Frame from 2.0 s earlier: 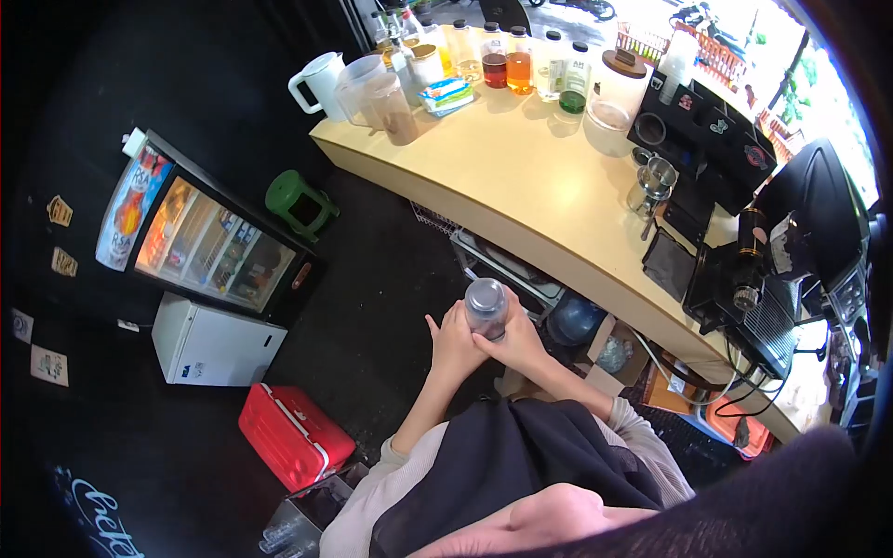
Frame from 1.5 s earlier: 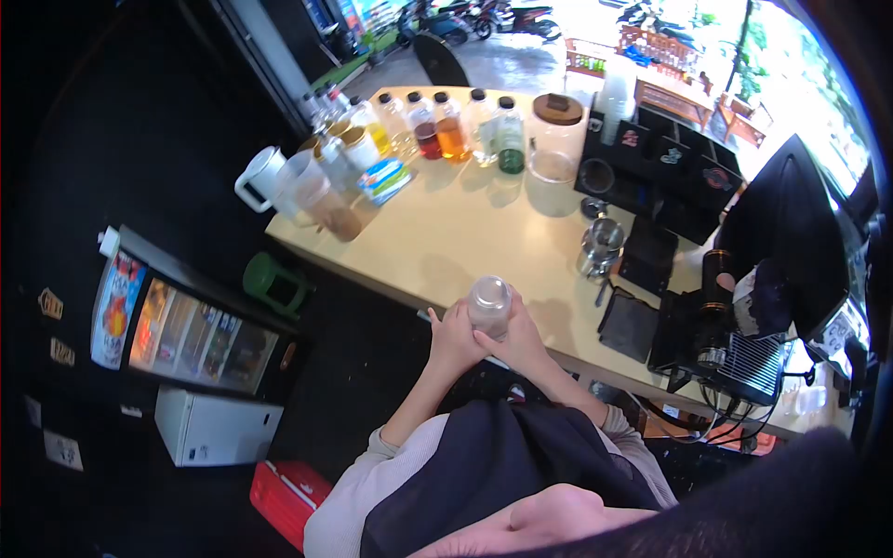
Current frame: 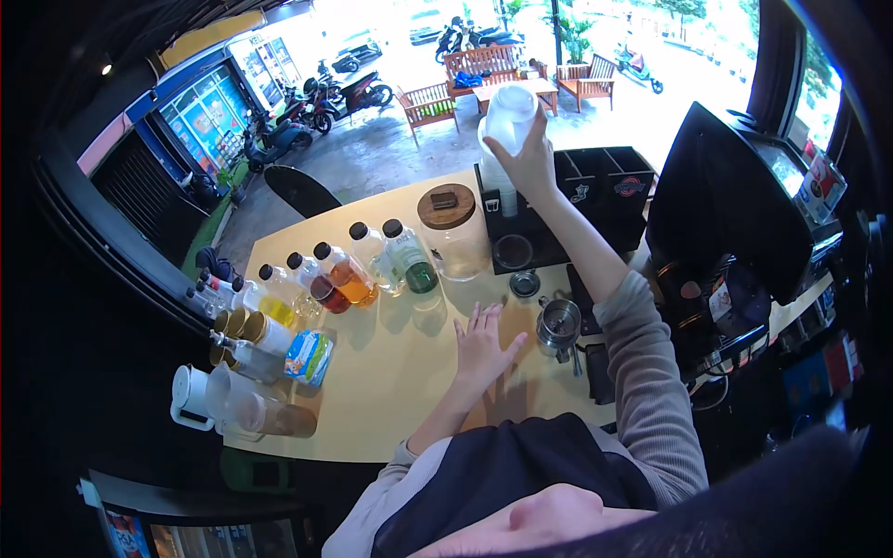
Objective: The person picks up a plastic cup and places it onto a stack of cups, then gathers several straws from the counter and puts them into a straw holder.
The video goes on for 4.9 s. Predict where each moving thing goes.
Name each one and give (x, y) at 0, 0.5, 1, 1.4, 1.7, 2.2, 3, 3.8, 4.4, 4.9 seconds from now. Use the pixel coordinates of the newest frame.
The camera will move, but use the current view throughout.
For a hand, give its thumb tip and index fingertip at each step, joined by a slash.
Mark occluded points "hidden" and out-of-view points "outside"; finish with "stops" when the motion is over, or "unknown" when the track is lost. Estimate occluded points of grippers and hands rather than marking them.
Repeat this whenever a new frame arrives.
clear plastic cup: (508, 119) (494, 108) (496, 132) (497, 135) stops
left hand: (523, 334)/(497, 303) (522, 320)/(500, 290) (519, 321)/(500, 294) (519, 327)/(501, 299) (512, 336)/(493, 308) (487, 380)/(461, 340) (559, 447)/(564, 408) outside/(675, 543) (724, 517)/(747, 493) (772, 464)/(789, 440)
right hand: (484, 138)/(537, 96) (474, 127)/(517, 88) (478, 155)/(515, 118) (479, 159)/(517, 121) (482, 165)/(528, 121) (455, 396)/(464, 346) (526, 458)/(558, 417) outside/(667, 552) unknown

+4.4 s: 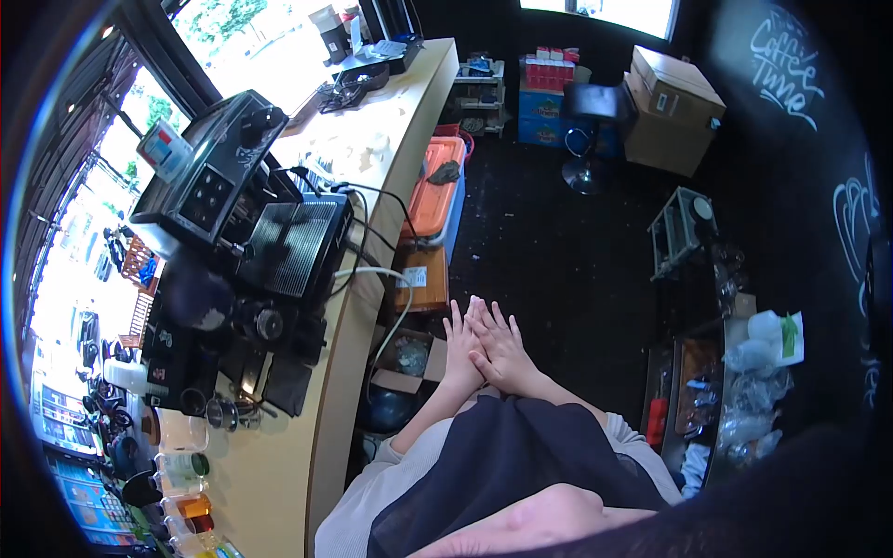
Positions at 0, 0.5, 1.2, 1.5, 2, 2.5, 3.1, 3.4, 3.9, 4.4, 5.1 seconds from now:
clear plastic cup: hidden (369, 127) (369, 127) (369, 127) (369, 127) (367, 129) (371, 122) (376, 118) (376, 95) (378, 106) (387, 102)
left hand: (496, 336)/(481, 298) (491, 237)/(477, 205) (499, 158)/(476, 139) (467, 151)/(442, 139) (396, 120)/(372, 113) (387, 138)/(351, 137) (390, 132)/(356, 137) (395, 126)/(361, 131) (393, 138)/(360, 143) (391, 137)/(360, 146) (398, 109)/(370, 107)

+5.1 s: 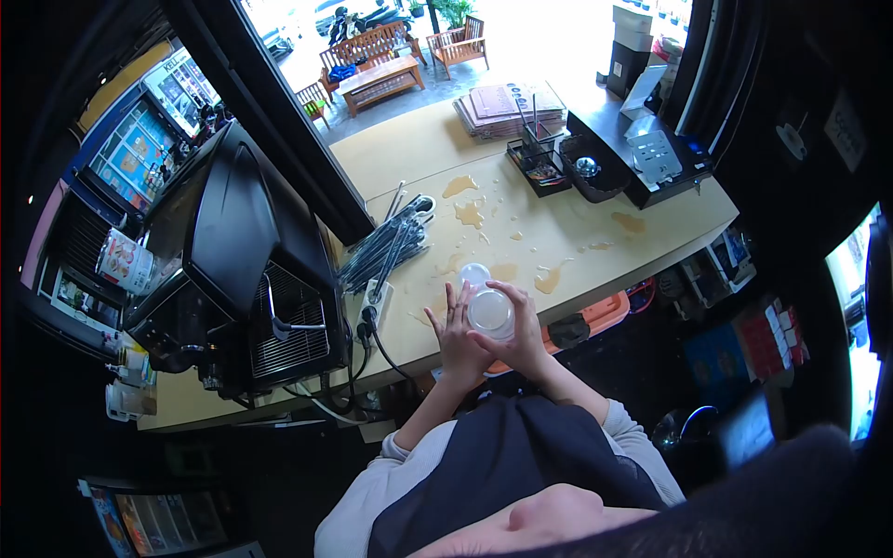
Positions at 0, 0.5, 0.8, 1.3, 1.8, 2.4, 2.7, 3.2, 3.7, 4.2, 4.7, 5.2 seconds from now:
clear plastic cup: (490, 311) (503, 339) (495, 367) (419, 445) (339, 541) (296, 549) (253, 514) (219, 471) (189, 441) (181, 419) (170, 377) (162, 322)
left hand: (501, 326)/(472, 285) (524, 352)/(482, 322) (517, 380)/(470, 354) (440, 458)/(397, 442) (360, 553)/(319, 550) (311, 557)/(277, 556) (264, 523)/(239, 521) (225, 480)/(205, 477) (193, 451)/(177, 444) (177, 432)/(163, 418) (165, 393)/(152, 375) (159, 351)/(149, 330)
right hand: (471, 333)/(496, 281) (496, 371)/(516, 310) (494, 398)/(506, 339) (424, 482)/(417, 424) outside/(318, 537) outside/(271, 544) (252, 538)/(231, 505) (214, 488)/(196, 459) (177, 457)/(172, 429) (168, 433)/(165, 410) (153, 394)/(154, 371) (141, 342)/(144, 319)

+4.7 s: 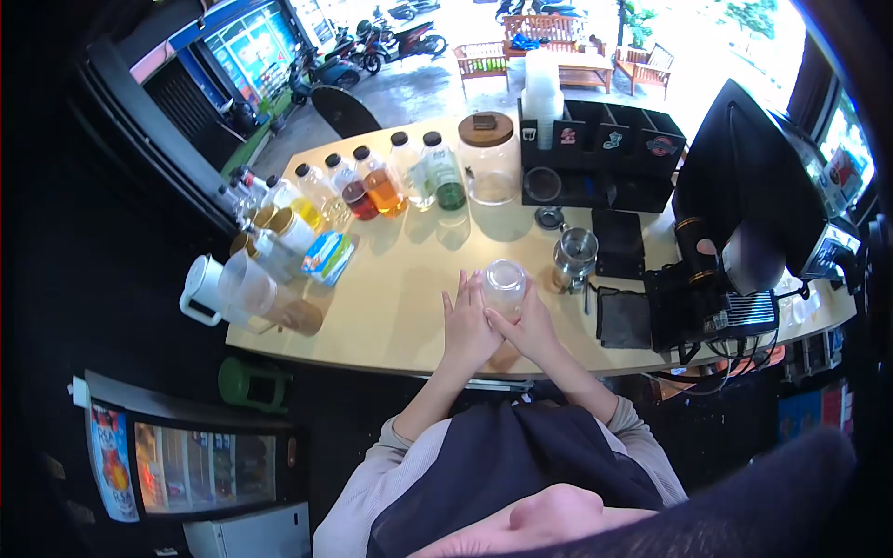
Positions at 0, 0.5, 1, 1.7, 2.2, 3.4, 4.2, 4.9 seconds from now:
clear plastic cup: (504, 287) (544, 184) (555, 52) (541, 63) (543, 75) stops
left hand: (514, 315)/(477, 271) (545, 234)/(514, 189) (546, 224)/(521, 198) (545, 252)/(528, 227) (534, 256)/(517, 232) (518, 376)/(518, 332) unknown
right hand: (488, 310)/(515, 266) (531, 199)/(562, 167) (539, 59)/(576, 37) (528, 72)/(561, 42) (531, 85)/(564, 54) (500, 374)/(518, 335) (559, 483)/(592, 461) (717, 516)/(739, 498)

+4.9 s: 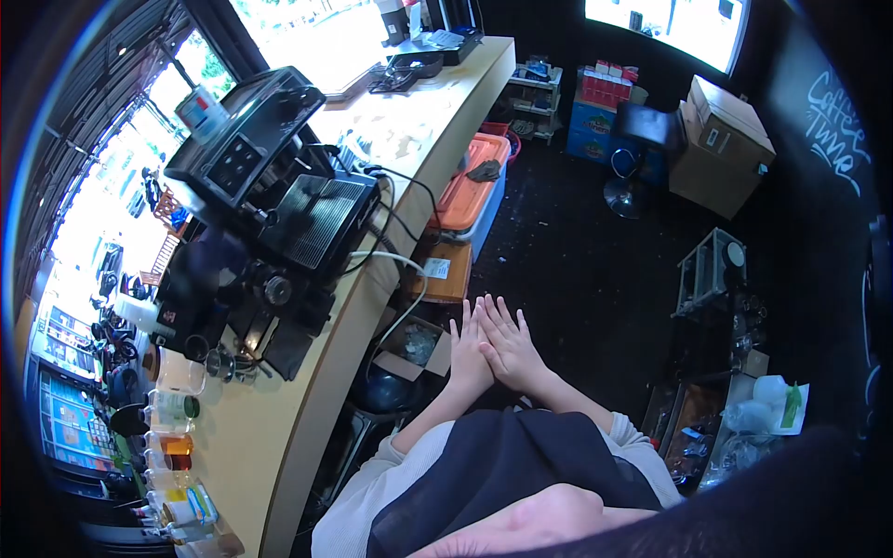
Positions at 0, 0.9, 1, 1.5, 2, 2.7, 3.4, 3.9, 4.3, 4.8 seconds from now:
clear plastic cup: hidden (415, 119) (415, 119) (415, 119) (415, 119) (418, 109) (426, 104) (429, 102) (421, 94) (430, 81)
right hand: (481, 342)/(481, 303) (474, 172)/(470, 152) (467, 163)/(463, 143) (439, 142)/(433, 128) (423, 119)/(422, 89) (418, 112)/(413, 96) (424, 104)/(421, 90) (427, 103)/(424, 88) (418, 97)/(416, 78) (425, 88)/(423, 64)

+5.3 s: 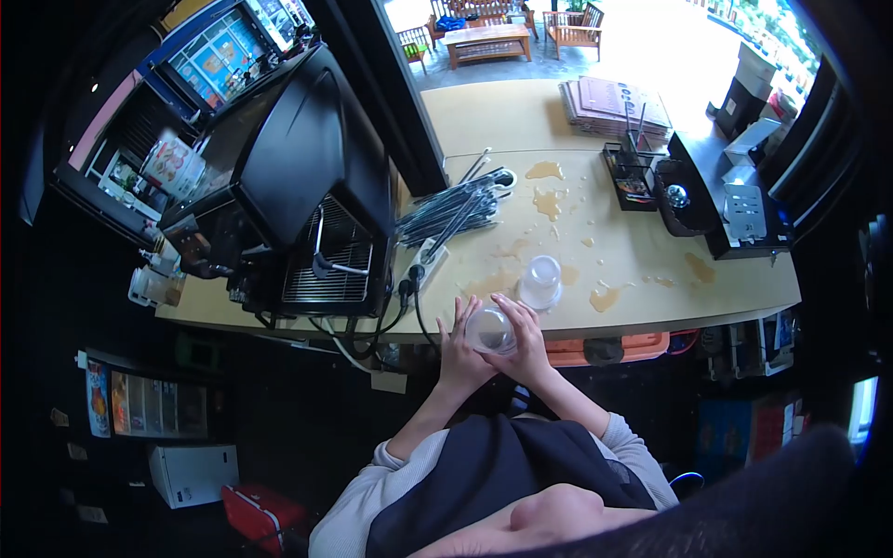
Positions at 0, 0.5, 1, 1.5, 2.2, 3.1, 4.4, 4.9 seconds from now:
clear plastic cup: (490, 329) (364, 403) (275, 470) (238, 470) (188, 395) (183, 300) (162, 178) (191, 139)
left hand: (508, 351)/(479, 300) (389, 405)/(343, 372) (299, 470)/(262, 453) (262, 470)/(234, 461) (201, 403)/(185, 395) (190, 308)/(180, 294) (200, 266)/(202, 246) (204, 267)/(207, 252)
right hand: (479, 348)/(498, 299) (355, 422)/(361, 376) (277, 486)/(262, 451) (244, 483)/(223, 454) (191, 408)/(179, 382) (180, 312)/(183, 287) (165, 184)/(165, 166) (189, 146)/(199, 123)

